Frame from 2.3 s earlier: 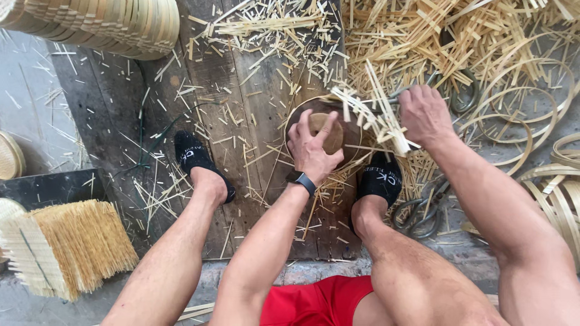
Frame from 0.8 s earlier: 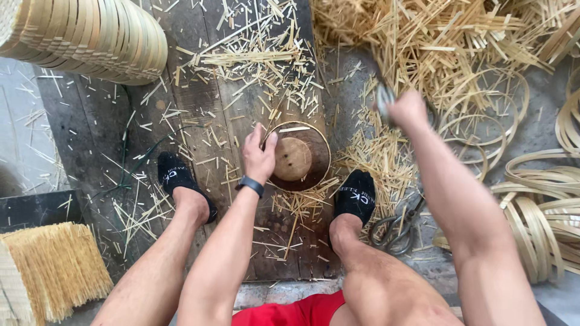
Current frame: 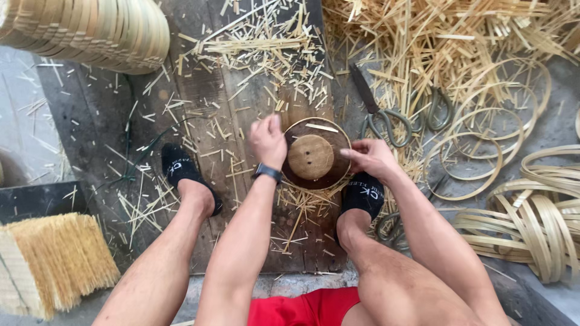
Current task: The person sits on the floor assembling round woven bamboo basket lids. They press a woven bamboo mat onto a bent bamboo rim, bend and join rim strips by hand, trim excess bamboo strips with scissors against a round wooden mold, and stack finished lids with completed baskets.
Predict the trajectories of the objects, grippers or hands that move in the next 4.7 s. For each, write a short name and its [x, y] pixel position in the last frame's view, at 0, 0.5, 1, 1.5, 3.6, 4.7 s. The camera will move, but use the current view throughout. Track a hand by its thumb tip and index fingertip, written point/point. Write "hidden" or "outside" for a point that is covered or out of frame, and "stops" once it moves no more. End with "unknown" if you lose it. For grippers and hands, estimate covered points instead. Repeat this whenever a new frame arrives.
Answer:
round wooden mold: [314, 155] [313, 153] [314, 142] [324, 152] [328, 177] [328, 177]
round woven bamboo lid: [314, 155] [315, 152] [317, 140] [328, 134] hidden hidden
left hand: [282, 119]/[278, 117] [283, 145]/[277, 141] [297, 162]/[300, 161] [312, 139]/[312, 127] outside outside
right hand: [344, 152]/[349, 150] [348, 150]/[348, 149] [342, 156]/[342, 156] [320, 163]/[342, 136] [359, 190]/[352, 152] [359, 188]/[351, 152]

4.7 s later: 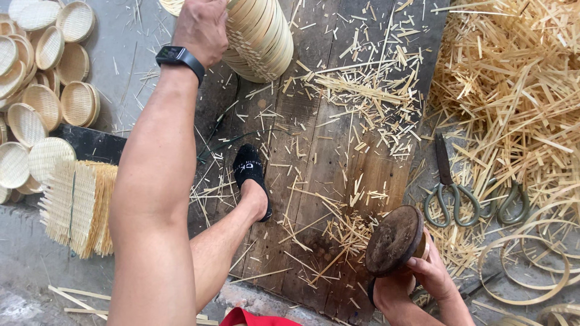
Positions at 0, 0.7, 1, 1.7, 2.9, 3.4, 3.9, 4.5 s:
round wooden mold: [396, 241] [375, 184] [378, 188] stops
stack of woven bamboo mats: [80, 206] [80, 206] [80, 206] [80, 206] [80, 206] [80, 206] [80, 206] [166, 201]
green tie string: [210, 150] [210, 150] [210, 150] [210, 150] [292, 133] [311, 156] [352, 139] hidden
green tie string: [72, 205] [72, 205] [72, 205] [72, 205] [72, 205] [72, 205] [72, 205] [165, 179]
left hand: [223, 11]/[228, 1] [219, 34]/outside [124, 141]/[107, 107] [228, 192]/[202, 143] [305, 151]/[304, 154] [314, 179]/[314, 181] [191, 181]/[187, 178] [152, 195]/[147, 205]
right hand: [413, 261]/[409, 221] [394, 198]/[386, 192] [426, 212]/[407, 212] [449, 243]/[441, 244] [419, 257]/[428, 223] [299, 200]/[299, 176] [384, 179]/[386, 178] [476, 198]/[495, 201]

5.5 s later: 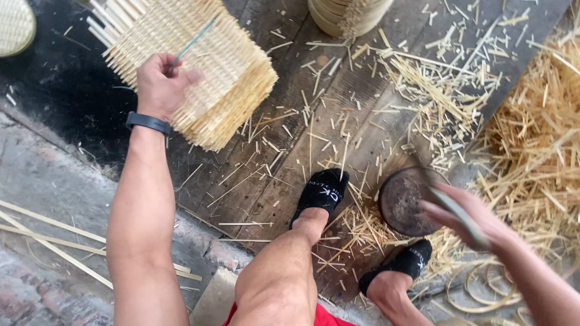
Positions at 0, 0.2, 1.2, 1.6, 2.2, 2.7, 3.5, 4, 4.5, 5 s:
large metal scissors: [444, 199] [279, 114] [241, 110] [252, 124] [314, 182] [323, 208] [312, 201] [484, 221] [458, 241] [475, 255]
square woven bamboo mat: hidden hidden [148, 61] [148, 61] [148, 61] [148, 61] [148, 61] [171, 65] [429, 170] [457, 226]
stack of woven bamboo mats: [195, 63] [193, 60] [188, 87] stops
left hand: [196, 72]/[181, 66] [174, 62]/[180, 66] [79, 163]/[78, 169] [76, 130]/[21, 137] outside [136, 145]/[116, 124] [155, 156]/[159, 154] [224, 112]/[196, 81] [260, 166]/[280, 139] [368, 246]/[385, 240]
right hand: [423, 207]/[432, 210] [278, 126]/[295, 146] [236, 125]/[254, 144] [251, 138]/[268, 149] [307, 199]/[321, 205] [316, 224]/[328, 224] [312, 215]/[323, 215] [476, 247]/[504, 244] [430, 247]/[440, 248] [431, 243]/[439, 243]

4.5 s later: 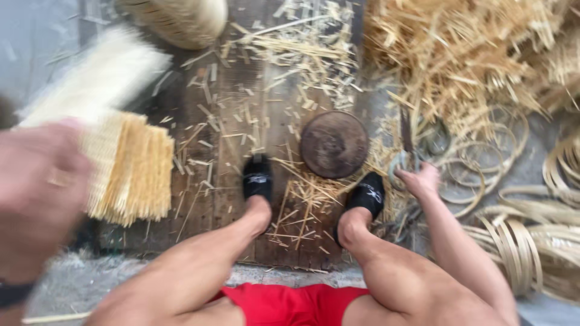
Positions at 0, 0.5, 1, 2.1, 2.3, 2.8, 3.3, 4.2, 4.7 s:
square woven bamboo mat: [95, 86] [345, 134] [342, 142] [327, 146] stops
bamboo rim hoop: hidden [457, 194] [457, 194] [453, 200] [497, 185] [464, 278] [387, 259] [347, 193] [324, 146]
left hand: [101, 163]/[101, 134] [322, 197]/[333, 183] [297, 149]/[294, 142] [255, 130]/[234, 118] [300, 125]/[300, 119] [383, 171]/[401, 170] [348, 126]/[339, 168] [323, 125]/[305, 140] [290, 132]/[287, 124]
right hand: [397, 171]/[409, 168] [388, 166]/[398, 163] [361, 154]/[366, 152] [407, 207]/[415, 207] [441, 191]/[443, 194] [435, 184]/[445, 169] [359, 171]/[360, 168] [382, 139]/[394, 164] [358, 141]/[362, 138]

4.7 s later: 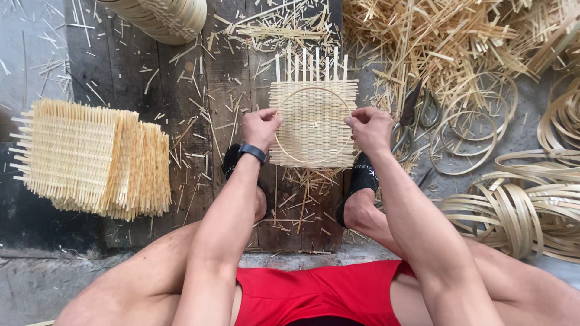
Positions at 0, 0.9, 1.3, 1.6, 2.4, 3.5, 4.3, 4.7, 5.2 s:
large metal scissors: [406, 122] [406, 122] [406, 122] [406, 122] [406, 122] [406, 122] [419, 124] [344, 130] [372, 133]
square woven bamboo mat: [314, 122] [312, 125] [312, 125] [313, 125] [320, 106] [323, 116] [322, 112] [308, 115] [314, 113]
left hand: [281, 117]/[277, 110] [276, 123]/[273, 119] [278, 123]/[274, 118] [278, 124]/[277, 121] [316, 100]/[317, 99] [313, 135]/[318, 136] [325, 146]/[324, 103] [326, 145]/[308, 106] [336, 142]/[311, 108]
right hand: [348, 119]/[352, 116] [345, 122]/[349, 120] [345, 127]/[350, 124] [345, 128]/[349, 127] [303, 167]/[300, 140] [401, 148]/[408, 148] [400, 144]/[398, 153] [340, 148]/[344, 155] [365, 153]/[389, 142]

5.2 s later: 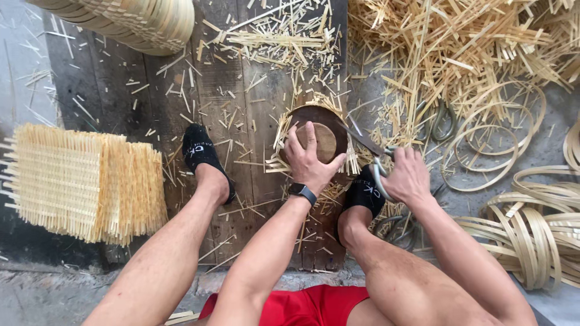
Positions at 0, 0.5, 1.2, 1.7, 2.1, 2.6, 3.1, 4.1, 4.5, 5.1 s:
large metal scissors: [379, 152] [369, 131] [376, 130] [370, 127] [366, 131] [367, 131] [369, 130] [373, 132] [367, 129] [359, 123]
left hand: [339, 156]/[311, 121] [336, 167]/[328, 125] [337, 160]/[314, 122] [325, 170]/[329, 130] [316, 173]/[335, 137] [331, 161]/[319, 123] [328, 165]/[323, 127] [325, 167]/[325, 124] [335, 160]/[316, 118] [322, 172]/[331, 130]
right hand: [371, 166]/[397, 154] [382, 140]/[398, 131] [381, 144]/[399, 130] [379, 139]/[394, 128] [378, 137]/[392, 127] [385, 133]/[391, 127] [384, 130]/[392, 128] [379, 140]/[396, 131] [381, 133]/[394, 131] [366, 136]/[386, 125]

